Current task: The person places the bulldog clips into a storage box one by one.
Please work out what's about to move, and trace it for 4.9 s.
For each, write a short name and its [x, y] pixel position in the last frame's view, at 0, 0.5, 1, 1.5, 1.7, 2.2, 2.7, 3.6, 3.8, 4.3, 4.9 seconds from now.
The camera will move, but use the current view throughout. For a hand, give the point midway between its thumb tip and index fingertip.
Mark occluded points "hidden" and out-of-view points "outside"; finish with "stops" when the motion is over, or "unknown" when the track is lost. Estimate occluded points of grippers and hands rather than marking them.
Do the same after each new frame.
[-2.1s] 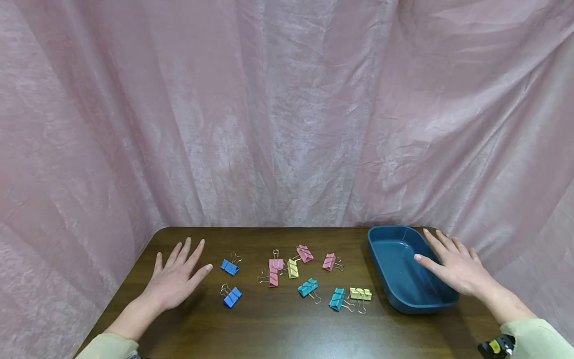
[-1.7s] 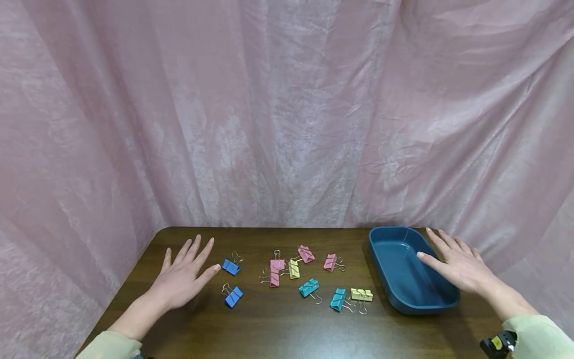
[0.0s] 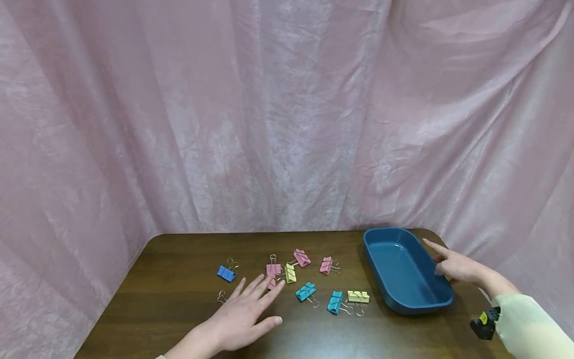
right hand: [425, 254] [427, 255] [427, 258] [427, 261] [427, 261] [427, 261] [427, 261] [429, 267] stops

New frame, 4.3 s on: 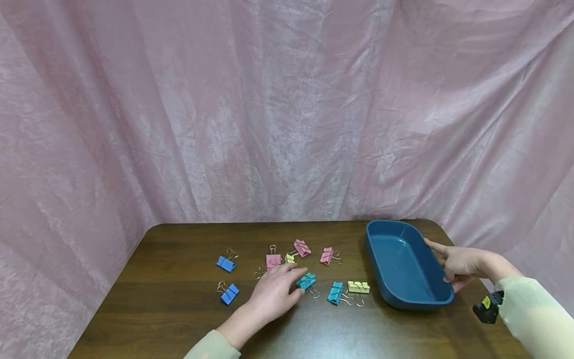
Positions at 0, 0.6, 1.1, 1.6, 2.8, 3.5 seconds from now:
teal bulldog clip: [307, 281] [307, 281] [310, 280] [313, 279] [326, 271] [362, 259]
left hand: [302, 278] [303, 280] [308, 281] [308, 280] [320, 259] [358, 247]
right hand: [432, 260] [430, 259] [430, 259] [430, 259] [423, 256] [421, 256]

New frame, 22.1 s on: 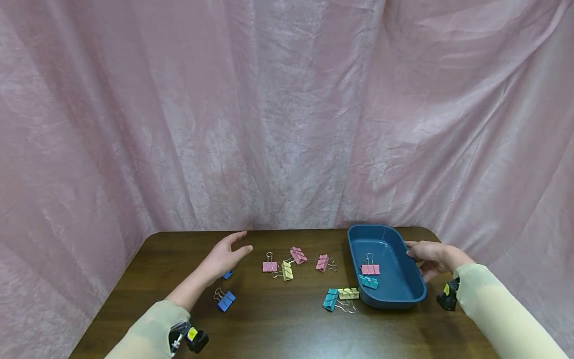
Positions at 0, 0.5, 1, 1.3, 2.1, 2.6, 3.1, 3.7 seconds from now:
left hand: [247, 238] [245, 245] [248, 248] [246, 251] [222, 252] [222, 253] stops

